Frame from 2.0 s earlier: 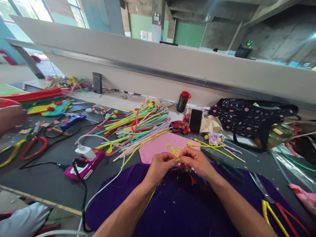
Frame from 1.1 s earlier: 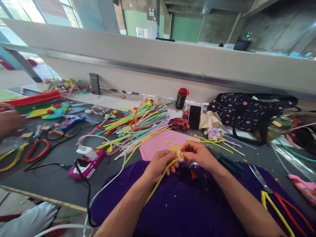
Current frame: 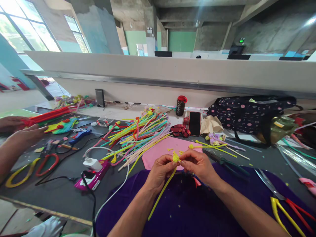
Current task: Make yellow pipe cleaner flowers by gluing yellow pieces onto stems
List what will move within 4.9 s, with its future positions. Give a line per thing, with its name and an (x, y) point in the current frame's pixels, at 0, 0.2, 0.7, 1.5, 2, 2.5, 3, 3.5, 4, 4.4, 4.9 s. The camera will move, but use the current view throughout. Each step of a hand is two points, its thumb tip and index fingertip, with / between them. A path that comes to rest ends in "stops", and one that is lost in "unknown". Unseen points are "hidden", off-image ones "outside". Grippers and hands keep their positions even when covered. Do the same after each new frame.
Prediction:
yellow pipe cleaner flower stem: (167, 182) (169, 182) (167, 183) (167, 184) (163, 189) (166, 187) (166, 182) (169, 186) stops
left hand: (177, 163)/(176, 163) (179, 165)/(177, 164) (179, 163)/(177, 164) (178, 162)/(176, 163) (172, 159)/(172, 164) (173, 160)/(173, 162) (171, 157)/(171, 157) (175, 158)/(173, 159) stops
right hand: (181, 163)/(180, 161) (180, 164)/(180, 162) (181, 161)/(179, 156) (181, 161)/(177, 159) (183, 159)/(179, 158) (181, 166)/(174, 160) (192, 150)/(192, 151) (188, 156)/(184, 156) (188, 156)/(187, 158) (188, 155)/(186, 157) (181, 155)/(180, 156)

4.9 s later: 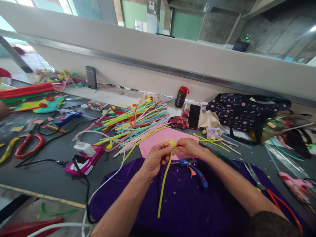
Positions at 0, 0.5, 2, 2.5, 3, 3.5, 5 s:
yellow pipe cleaner flower stem: (165, 176) (165, 175) (171, 180) stops
small yellow pipe cleaner piece: (176, 147) (175, 148) (179, 152) (179, 152) stops
left hand: (173, 148)/(172, 151) (173, 148)/(172, 151) (177, 151)/(177, 156) stops
right hand: (178, 147)/(177, 147) (177, 150)/(177, 150) (180, 153)/(180, 152) (180, 153)/(180, 155) (181, 152)/(182, 156) (180, 153)/(179, 154) (183, 152)/(181, 153)

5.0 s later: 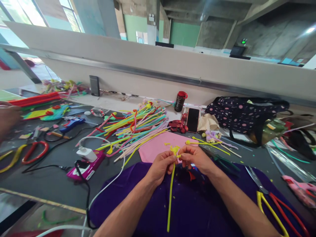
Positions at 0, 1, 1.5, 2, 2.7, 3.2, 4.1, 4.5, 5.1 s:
yellow pipe cleaner flower stem: (171, 186) (170, 182) (171, 183) (170, 181) (171, 179) (171, 181) stops
blue hot glue gun: (193, 170) (193, 170) (193, 170) (191, 166) (206, 163) (207, 155) (200, 165) stops
small yellow pipe cleaner piece: (178, 156) (185, 150) (186, 156) (189, 158) stops
left hand: (177, 156)/(177, 161) (177, 155)/(177, 161) (177, 155)/(178, 161) (176, 155)/(177, 157) (171, 152)/(173, 152) (172, 152)/(173, 153) (175, 155)/(174, 158) stops
right hand: (181, 155)/(180, 156) (186, 154)/(186, 156) (190, 156)/(188, 160) (196, 171)/(202, 175) (211, 170)/(210, 170) (208, 166)/(201, 159) (197, 181)/(192, 176) (197, 180)/(192, 177) (197, 180)/(193, 180)

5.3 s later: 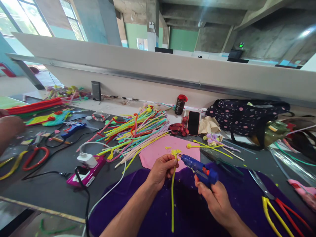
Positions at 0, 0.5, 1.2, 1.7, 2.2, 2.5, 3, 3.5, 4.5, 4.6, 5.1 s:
yellow pipe cleaner flower stem: (172, 188) (172, 188) (172, 188) (172, 188) (171, 188) (171, 187) (166, 177) (172, 181) stops
blue hot glue gun: (201, 169) (199, 171) (199, 171) (200, 171) (200, 171) (202, 171) (182, 185) (182, 189) stops
small yellow pipe cleaner piece: (191, 163) (191, 163) (191, 163) (191, 163) (191, 163) (191, 163) (191, 163) (190, 162) (173, 155) stops
left hand: (177, 160)/(176, 163) (177, 160)/(176, 162) (177, 159)/(175, 162) (177, 159)/(175, 162) (177, 159)/(176, 162) (176, 158)/(174, 160) (167, 151)/(166, 155) (173, 156)/(172, 159) (173, 156)/(173, 159) (173, 156)/(173, 160) (173, 157)/(173, 162)
right hand: (200, 186)/(195, 183) (199, 186)/(195, 186) (198, 186)/(194, 184) (199, 186)/(195, 185) (199, 188)/(194, 183) (201, 186)/(196, 177) (190, 197)/(184, 177) (192, 162)/(192, 162) (176, 159)/(176, 162) (176, 159)/(176, 162) (176, 159)/(173, 154)

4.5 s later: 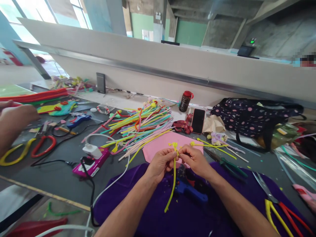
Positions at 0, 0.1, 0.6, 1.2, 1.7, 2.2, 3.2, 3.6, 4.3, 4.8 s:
small yellow pipe cleaner piece: (178, 152) (177, 152) (177, 151) (183, 152) (179, 154) (180, 155) (185, 161) (184, 161) (184, 160) (184, 157)
left hand: (177, 153)/(177, 156) (177, 153)/(177, 156) (178, 153)/(177, 159) (178, 153)/(179, 159) (178, 154)/(178, 160) (179, 155)/(177, 162) (183, 164)/(180, 169) (184, 164)/(180, 169) (182, 163)/(181, 167) (180, 162)/(179, 166)
right hand: (180, 156)/(180, 159) (180, 155)/(180, 159) (180, 156)/(178, 151) (186, 151)/(186, 150) (180, 155)/(180, 154) (182, 157)/(180, 156) (189, 158)/(187, 159) (188, 160)/(187, 161) (188, 159)/(185, 161) (188, 164)/(182, 152)

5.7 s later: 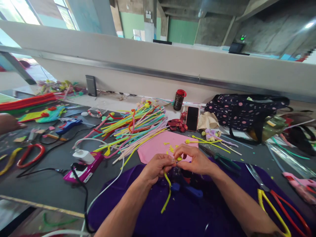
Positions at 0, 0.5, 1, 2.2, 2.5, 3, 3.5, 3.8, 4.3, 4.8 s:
yellow pipe cleaner flower stem: (169, 182) (167, 178) (164, 179) (169, 182) (167, 181) (155, 179) (149, 181) (153, 181) (162, 177) (162, 177)
blue hot glue gun: (180, 184) (180, 184) (180, 184) (180, 184) (180, 184) (181, 180) (208, 157) (198, 155) (192, 158) (190, 158)
left hand: (175, 161)/(174, 166) (171, 155)/(170, 159) (175, 158)/(172, 160) (169, 155)/(169, 156) (170, 155)/(170, 157) (168, 153)/(166, 154) (168, 153)/(170, 153) (165, 151)/(166, 153) (166, 151)/(167, 152) (167, 151)/(168, 152)
right hand: (180, 164)/(174, 160) (182, 149)/(179, 143) (177, 157)/(174, 148) (168, 163)/(170, 167) (175, 161)/(174, 163) (187, 192)/(185, 179) (203, 166)/(196, 160) (196, 169)/(185, 163) (193, 170)/(185, 170) (192, 169)/(191, 184)

